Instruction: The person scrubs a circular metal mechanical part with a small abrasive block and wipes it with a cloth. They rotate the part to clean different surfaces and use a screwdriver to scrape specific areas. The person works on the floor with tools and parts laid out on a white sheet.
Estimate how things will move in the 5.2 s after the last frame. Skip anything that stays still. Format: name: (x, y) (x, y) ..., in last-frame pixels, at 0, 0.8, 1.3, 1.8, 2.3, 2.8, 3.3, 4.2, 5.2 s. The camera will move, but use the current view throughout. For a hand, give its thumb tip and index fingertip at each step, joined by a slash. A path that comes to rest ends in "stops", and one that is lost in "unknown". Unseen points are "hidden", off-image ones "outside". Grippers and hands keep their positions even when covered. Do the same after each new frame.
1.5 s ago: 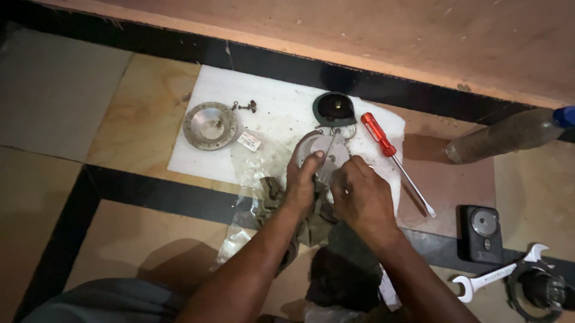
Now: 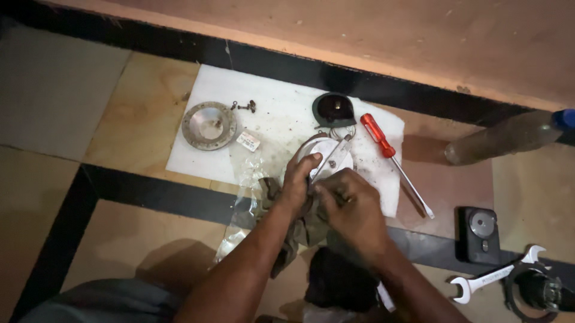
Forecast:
round silver metal housing with a raised rib: (327, 160) (323, 158) (323, 158) (322, 155) (324, 157) (324, 157) (332, 170) (330, 166) (333, 170)
small blue-grey abrasive block: (320, 184) (333, 167) (338, 162) (335, 160) (336, 164) (335, 169) (362, 151) (359, 149) (358, 163)
left hand: (314, 155)/(325, 138) (315, 156)/(325, 139) (313, 154)/(325, 139) (311, 155)/(323, 138) (312, 157)/(323, 138) (313, 155)/(323, 135) (320, 164)/(334, 148) (319, 161)/(334, 144) (315, 151)/(338, 146)
right hand: (326, 176)/(333, 175) (325, 177)/(332, 178) (332, 173)/(337, 175) (326, 176)/(331, 179) (330, 177)/(334, 180) (327, 175)/(335, 179) (348, 159)/(355, 164) (348, 154)/(354, 155) (351, 164)/(351, 157)

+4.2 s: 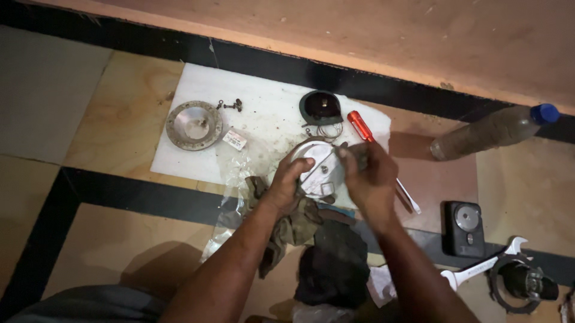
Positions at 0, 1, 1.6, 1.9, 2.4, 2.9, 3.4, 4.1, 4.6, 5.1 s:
round silver metal housing with a raised rib: (319, 168) (322, 172) (327, 175) (324, 174) (317, 167) (313, 168) (304, 144) (318, 153) (312, 154) (330, 161)
small blue-grey abrasive block: (347, 151) (346, 164) (344, 159) (343, 158) (325, 168) (358, 155) (328, 173) (360, 183) (347, 176) (373, 149)
left hand: (307, 163)/(322, 146) (304, 153)/(327, 148) (305, 154)/(326, 145) (302, 155)/(324, 147) (296, 149)/(321, 145) (286, 148)/(314, 145) (274, 138)/(298, 126) (318, 146)/(315, 118) (314, 145)/(311, 127) (340, 171)/(329, 135)
right hand: (335, 156)/(342, 156) (339, 165)/(338, 159) (331, 171)/(328, 162) (339, 169)/(329, 160) (328, 175)/(329, 169) (351, 158)/(356, 157) (331, 181)/(336, 178) (339, 176)/(347, 167) (343, 167)/(346, 174) (357, 156)/(354, 155)

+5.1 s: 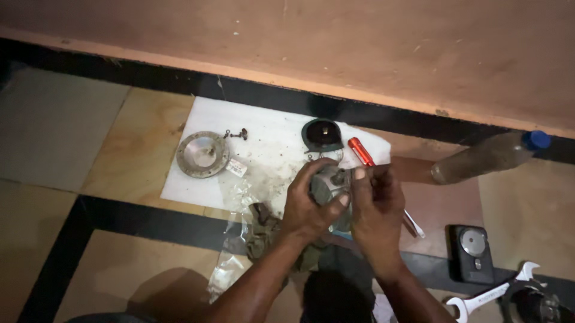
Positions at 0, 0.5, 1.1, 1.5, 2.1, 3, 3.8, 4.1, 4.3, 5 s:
round silver metal housing with a raised rib: (330, 187) (288, 163) (335, 176) (325, 180) (310, 176) (310, 177) (327, 198) (330, 202) (325, 206) (318, 206)
small blue-grey abrasive block: (370, 174) (315, 210) (373, 171) (377, 168) (356, 181) (358, 173) (332, 193) (335, 195) (340, 190) (326, 195)
left hand: (339, 196)/(329, 161) (271, 144)/(285, 141) (310, 155)/(332, 165) (295, 157)/(319, 153) (286, 147)/(307, 150) (289, 152)/(310, 154) (311, 154)/(333, 178) (317, 156)/(334, 185) (307, 154)/(330, 172) (314, 160)/(328, 192)
right hand: (355, 181)/(353, 181) (316, 207)/(323, 208) (377, 168)/(365, 177) (385, 164)/(378, 172) (358, 185)/(357, 185) (352, 178)/(363, 172) (335, 195)/(337, 190) (336, 193)/(341, 191) (341, 192)/(347, 189) (327, 201)/(326, 194)

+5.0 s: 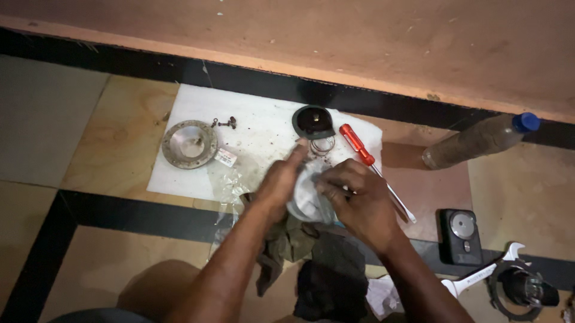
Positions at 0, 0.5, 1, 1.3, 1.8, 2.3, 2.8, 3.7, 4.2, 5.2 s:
round silver metal housing with a raised rib: (312, 193) (319, 197) (313, 188) (317, 193) (322, 196) (321, 172) (324, 171) (333, 187) (322, 169) (318, 169)
small blue-grey abrasive block: (320, 181) (330, 175) (328, 178) (331, 176) (329, 170) (339, 179) (351, 167) (354, 164) (366, 152) (327, 177)
left hand: (307, 146)/(321, 179) (313, 148)/(311, 179) (299, 138)/(313, 161) (313, 145)/(309, 188) (312, 143)/(314, 183) (330, 190)/(329, 165) (328, 194)/(325, 167) (335, 211)/(333, 193) (333, 192)/(330, 175) (325, 194)/(321, 171)
right hand: (321, 187)/(319, 181) (330, 180)/(331, 178) (331, 187)/(327, 178) (328, 183)/(329, 177) (331, 178)/(331, 174) (348, 183)/(344, 182) (357, 164)/(352, 163) (360, 170)/(348, 160) (371, 153)/(366, 151) (332, 181)/(332, 174)

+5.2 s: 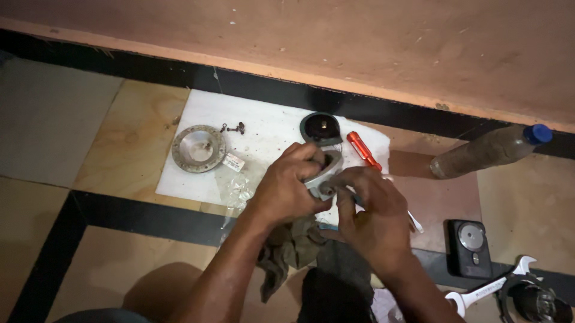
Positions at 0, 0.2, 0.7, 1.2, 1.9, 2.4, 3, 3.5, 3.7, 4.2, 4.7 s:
round silver metal housing with a raised rib: (324, 176) (325, 171) (327, 170) (323, 168) (331, 177) (329, 177) (322, 165) (318, 162) (323, 170) (325, 169) (322, 166)
small blue-grey abrasive block: (334, 184) (357, 175) (365, 190) (356, 175) (351, 176) (350, 180) (350, 194) (357, 174) (337, 173) (343, 164) (344, 159)
left hand: (331, 202)/(328, 178) (327, 200)/(323, 174) (330, 198)/(326, 177) (328, 196)/(324, 175) (334, 205)/(329, 185) (336, 202)/(329, 185) (330, 194)/(323, 171) (329, 191)/(323, 169) (333, 196)/(328, 177) (336, 193)/(331, 174) (335, 189)/(331, 169)
right hand: (339, 189)/(339, 181) (358, 179)/(359, 174) (368, 184)/(360, 177) (362, 186)/(365, 192) (349, 188)/(353, 172) (345, 186)/(354, 178) (347, 204)/(350, 196) (357, 194)/(352, 178) (351, 186)/(339, 177) (362, 176)/(346, 171) (360, 179)/(343, 168)

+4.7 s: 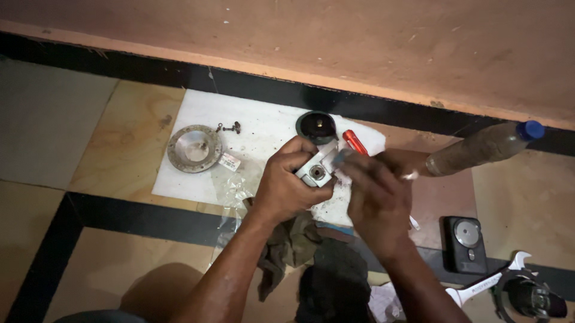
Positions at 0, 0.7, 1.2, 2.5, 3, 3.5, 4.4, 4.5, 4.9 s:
round silver metal housing with a raised rib: (319, 165) (321, 166) (323, 172) (315, 192) (330, 207) (323, 201) (313, 181) (318, 186) (307, 175)
small blue-grey abrasive block: (341, 159) (347, 158) (349, 151) (332, 201) (358, 182) (395, 178) (337, 193) (346, 194) (329, 199)
left hand: (332, 188)/(328, 168) (333, 187)/(330, 168) (328, 172)/(335, 152) (296, 166)/(325, 157) (322, 182)/(337, 164) (301, 171)/(346, 178) (282, 160)/(315, 151) (286, 161)/(318, 149) (274, 157)/(310, 140)
right hand: (356, 178)/(340, 168) (355, 180)/(341, 170) (353, 169)/(352, 150) (336, 214)/(342, 206) (349, 190)/(355, 186) (395, 176)/(393, 169) (332, 196)/(340, 196) (338, 193)/(350, 197) (328, 204)/(337, 194)

